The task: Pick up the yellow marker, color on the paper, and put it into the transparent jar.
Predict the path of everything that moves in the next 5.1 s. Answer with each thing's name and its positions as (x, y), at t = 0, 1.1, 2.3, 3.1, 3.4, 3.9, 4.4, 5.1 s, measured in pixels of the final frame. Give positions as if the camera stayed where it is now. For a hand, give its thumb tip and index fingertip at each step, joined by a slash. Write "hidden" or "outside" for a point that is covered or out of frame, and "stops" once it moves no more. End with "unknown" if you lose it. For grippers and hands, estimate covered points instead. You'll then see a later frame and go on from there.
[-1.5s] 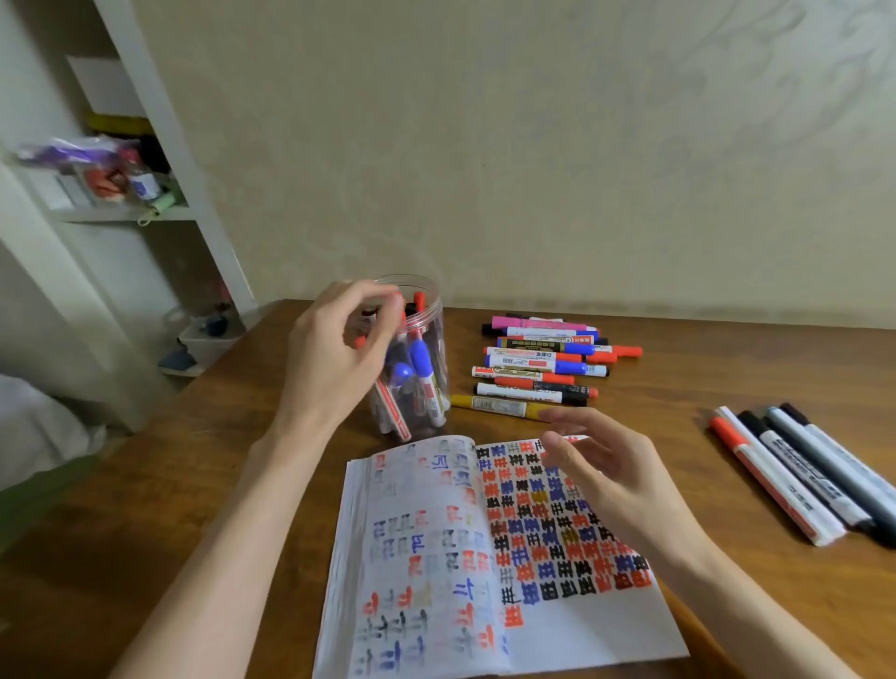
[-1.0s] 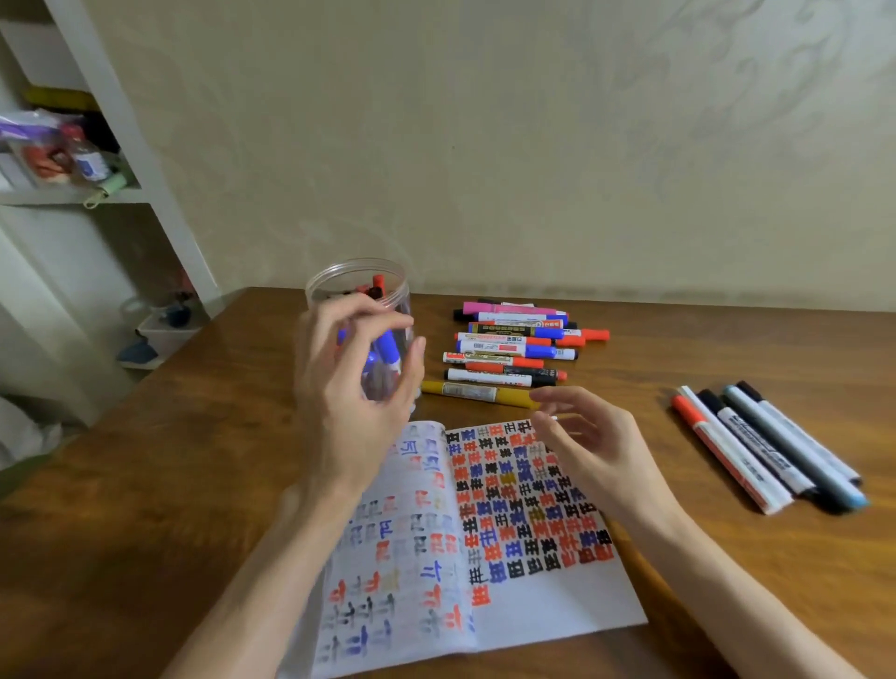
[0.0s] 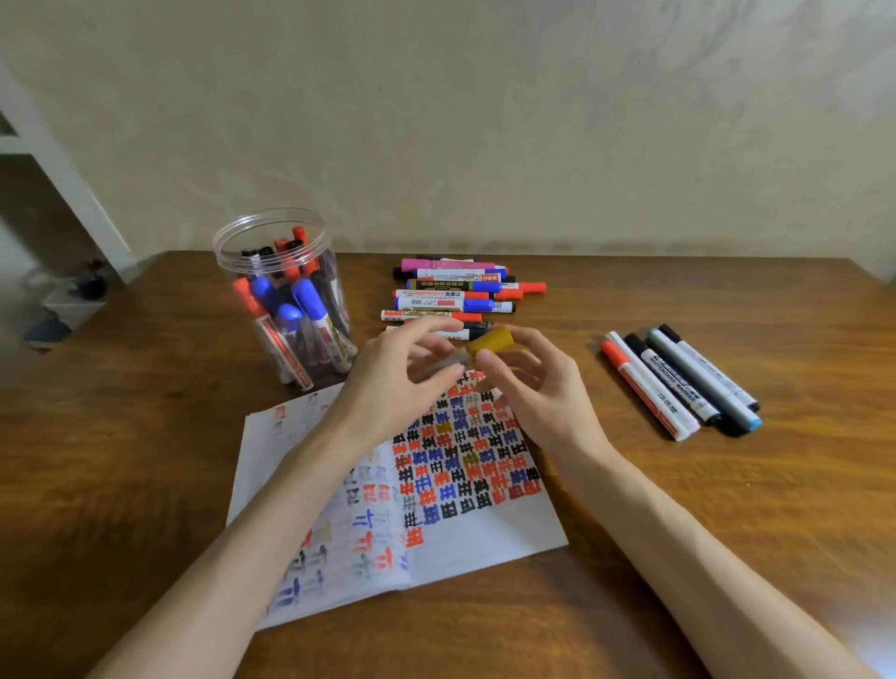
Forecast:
yellow marker: (451, 358) (467, 387) (492, 368) (481, 380) (513, 359) (506, 445) (495, 471) (501, 469)
yellow marker cap: (491, 342) (411, 385) (428, 394) (424, 407) (405, 384) (384, 391) stops
left hand: (462, 365)/(463, 318) (409, 397)/(413, 368) (444, 397)/(446, 367) (434, 410)/(450, 412) (411, 396)/(421, 406) (400, 391)/(406, 387) stops
right hand: (480, 355)/(489, 335) (476, 386)/(472, 387) (470, 360)/(462, 388) (465, 392)/(460, 375) (495, 370)/(489, 372) (474, 443)/(475, 467) (456, 472)/(462, 490) (461, 464)/(472, 495)

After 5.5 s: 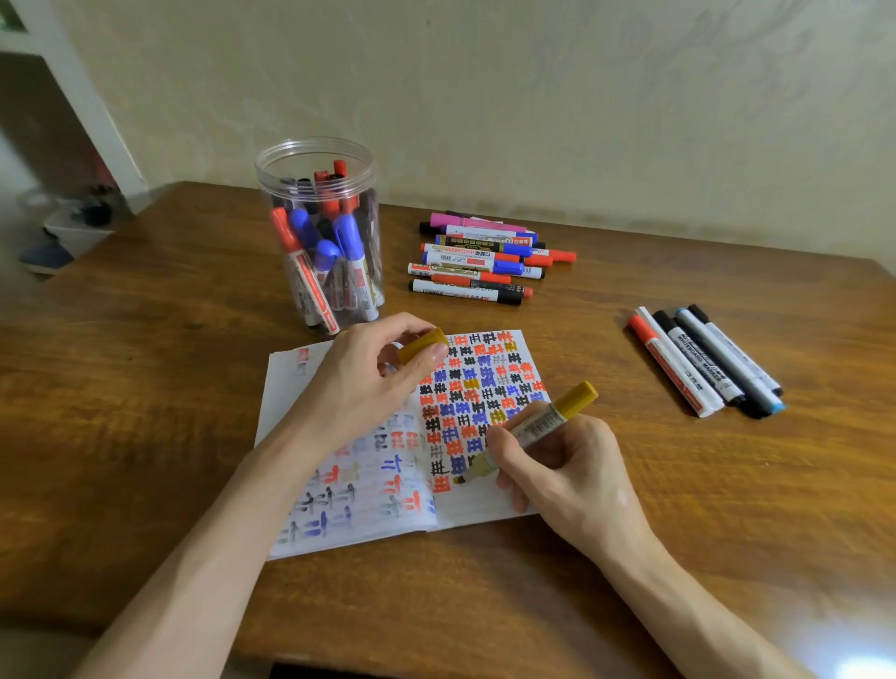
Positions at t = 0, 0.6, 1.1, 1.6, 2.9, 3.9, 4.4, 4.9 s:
yellow marker: (532, 428) (536, 429) (528, 429) (531, 428) (578, 293) (509, 341) (500, 352) (500, 349)
yellow marker cap: (423, 344) (423, 344) (424, 346) (424, 344) (452, 346) (446, 341) (446, 350) (446, 348)
left hand: (442, 344)/(440, 332) (443, 343)/(441, 331) (444, 345)/(442, 333) (443, 343)/(442, 334) (455, 361)/(455, 335) (446, 353)/(455, 334) (448, 364)/(458, 334) (449, 361)/(456, 339)
right hand: (490, 426)/(499, 451) (495, 429)/(503, 449) (487, 426)/(493, 451) (495, 423)/(501, 451) (551, 284)/(540, 314) (522, 332)/(493, 335) (515, 366)/(510, 351) (517, 360)/(511, 344)

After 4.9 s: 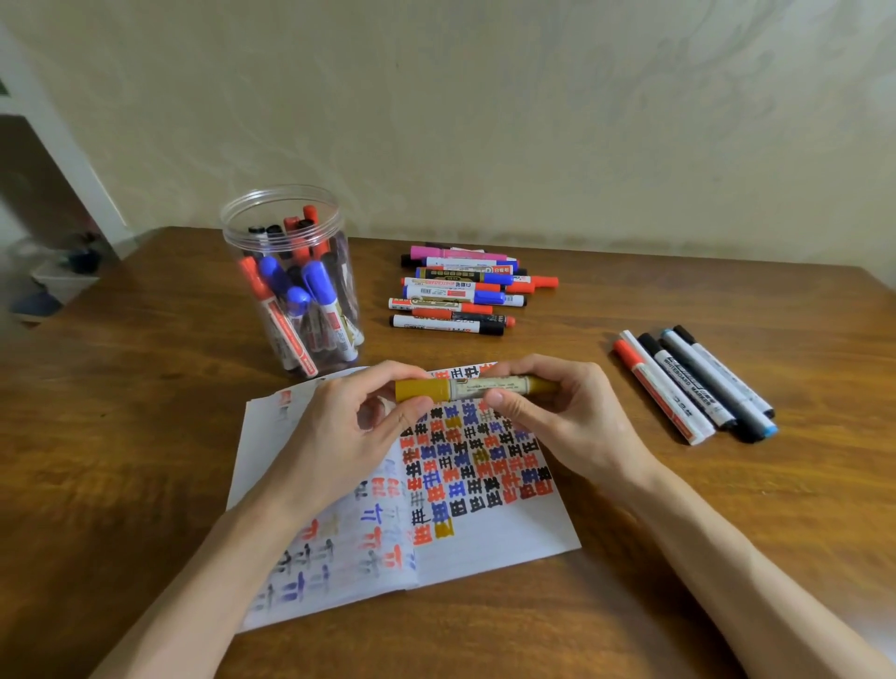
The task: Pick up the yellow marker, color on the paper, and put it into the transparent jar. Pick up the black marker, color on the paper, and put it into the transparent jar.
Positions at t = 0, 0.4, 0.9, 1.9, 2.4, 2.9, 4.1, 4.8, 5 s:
yellow marker: (477, 388) (463, 399) (440, 410) (228, 107) (245, 177) (287, 253) (297, 271) stops
yellow marker cap: (421, 391) (402, 403) (370, 411) (157, 37) (208, 117) (278, 215) (293, 253) stops
black marker cap: (491, 328) (491, 328) (491, 328) (491, 328) (491, 328) (491, 328) (493, 328) (419, 306) (404, 346)
left hand: (425, 404)/(432, 379) (432, 389)/(431, 334) (422, 354)/(434, 332) (209, 77)/(112, 13) (232, 148)/(182, 84) (269, 204)/(262, 194) (460, 343)/(462, 295) (439, 324)/(429, 309) (448, 346)/(438, 335)
right hand: (495, 399)/(489, 382) (483, 410)/(474, 390) (449, 420)/(443, 402) (451, 389)/(455, 329) (458, 382)/(460, 332) (452, 385)/(451, 347) (489, 364)/(488, 344) (492, 366)/(490, 356) (482, 365)/(472, 370)

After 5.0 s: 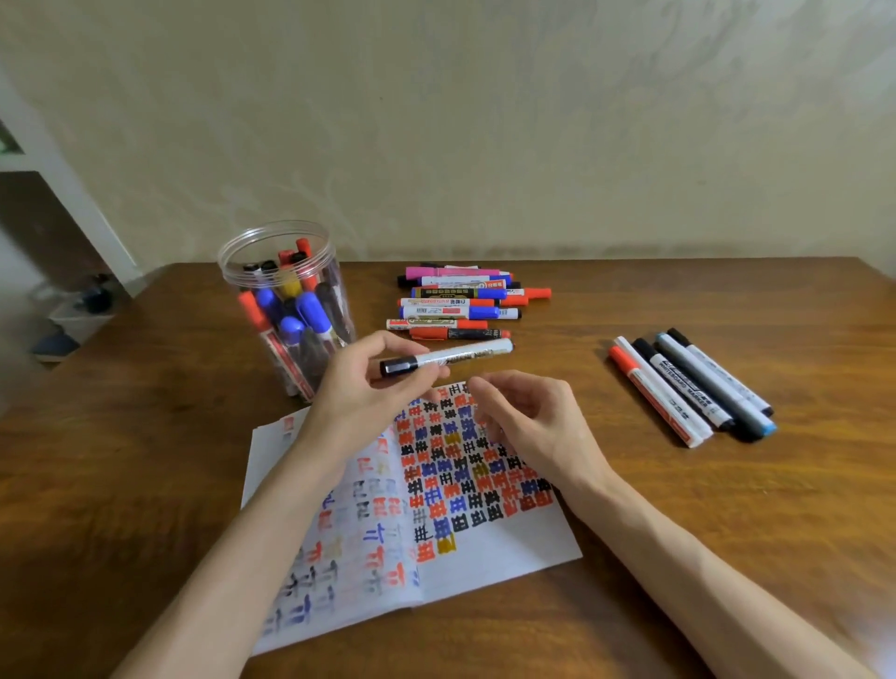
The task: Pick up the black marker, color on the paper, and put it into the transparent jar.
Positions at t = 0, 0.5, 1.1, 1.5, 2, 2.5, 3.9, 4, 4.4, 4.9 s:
black marker with white barrel: (447, 356) (499, 385) (512, 396) (509, 391) (508, 393) (517, 384) (534, 472) stops
black marker cap: (398, 367) (434, 407) (445, 426) (445, 425) (443, 420) (450, 419) (406, 411) stops
left hand: (440, 364)/(431, 354) (454, 417)/(459, 406) (456, 429)/(447, 466) (455, 431)/(466, 457) (457, 425)/(463, 430) (458, 419)/(474, 441) (420, 415)/(427, 410) stops
right hand: (475, 380)/(467, 385) (475, 376)/(469, 411) (470, 404)/(467, 420) (472, 404)/(465, 423) (471, 387)/(472, 431) (477, 390)/(471, 408) (473, 501)/(481, 502) (472, 502)/(479, 503) (480, 501)/(487, 506) (476, 503)/(485, 513)

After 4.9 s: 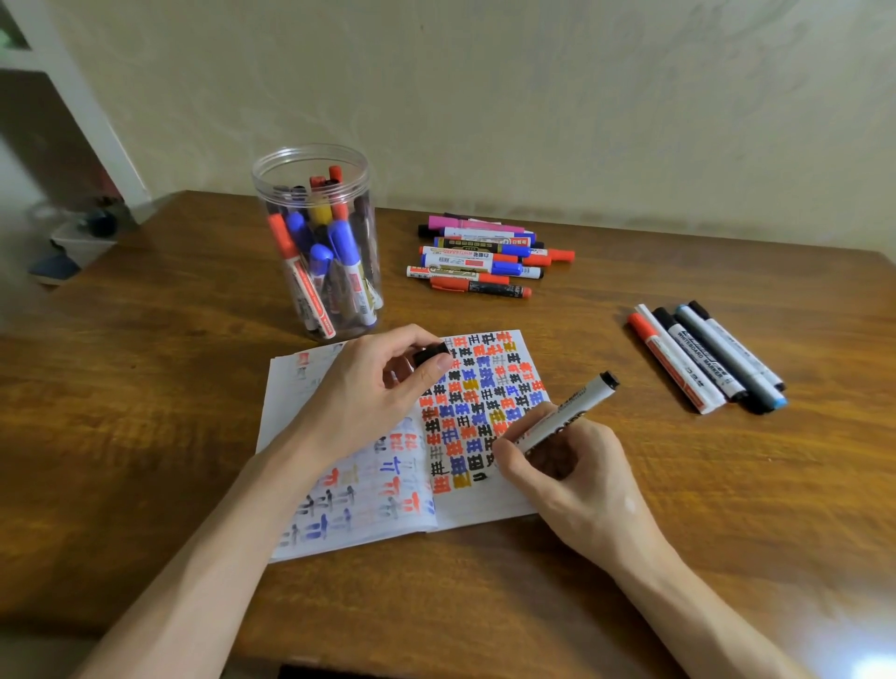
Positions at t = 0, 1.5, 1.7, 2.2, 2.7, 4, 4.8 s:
black marker with white barrel: (553, 421) (557, 420) (552, 422) (557, 421) (596, 340) (504, 326) (485, 336)
black marker cap: (430, 354) (433, 350) (431, 349) (434, 346) (445, 351) (432, 338) (418, 340)
left hand: (447, 359)/(450, 353) (450, 361)/(451, 347) (452, 361)/(453, 342) (444, 355)/(453, 337) (448, 367)/(452, 343) (436, 348)/(442, 331) (423, 346)/(428, 332)
right hand: (496, 443)/(504, 453) (496, 439)/(503, 446) (493, 448)/(501, 456) (497, 445)/(507, 455) (538, 345)/(541, 349) (491, 326)/(474, 315) (518, 343)/(512, 337)

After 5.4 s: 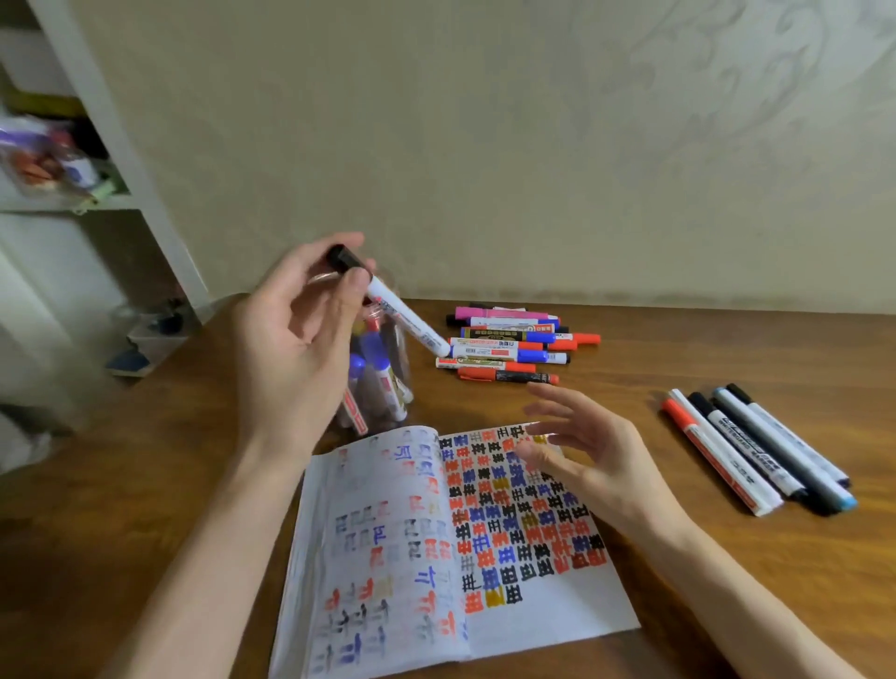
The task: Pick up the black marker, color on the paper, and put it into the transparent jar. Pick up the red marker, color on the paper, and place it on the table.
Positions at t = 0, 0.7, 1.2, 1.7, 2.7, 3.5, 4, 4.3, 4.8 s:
black marker with white barrel: (391, 301) (368, 288) hidden hidden hidden hidden hidden hidden hidden
red marker with black barrel: (508, 375) (508, 375) (508, 375) (508, 375) (521, 384) (591, 417) (582, 522) stops
red marker cap: (477, 372) (477, 372) (477, 372) (477, 372) (487, 386) (467, 431) (461, 436) stops
left hand: (354, 271)/(354, 242) (359, 259)/(344, 240) (419, 342)/(380, 311) (443, 340)/(421, 292) (493, 385)/(490, 370) (473, 436)/(484, 446) (476, 443)/(482, 428) stops
right hand: (523, 449)/(529, 379) (516, 462)/(521, 388) (516, 459)/(523, 392) (526, 449)/(531, 387) (544, 425)/(546, 402) (587, 399)/(566, 421) (538, 530)/(547, 552) (539, 536)/(554, 560) (539, 537)/(557, 562)

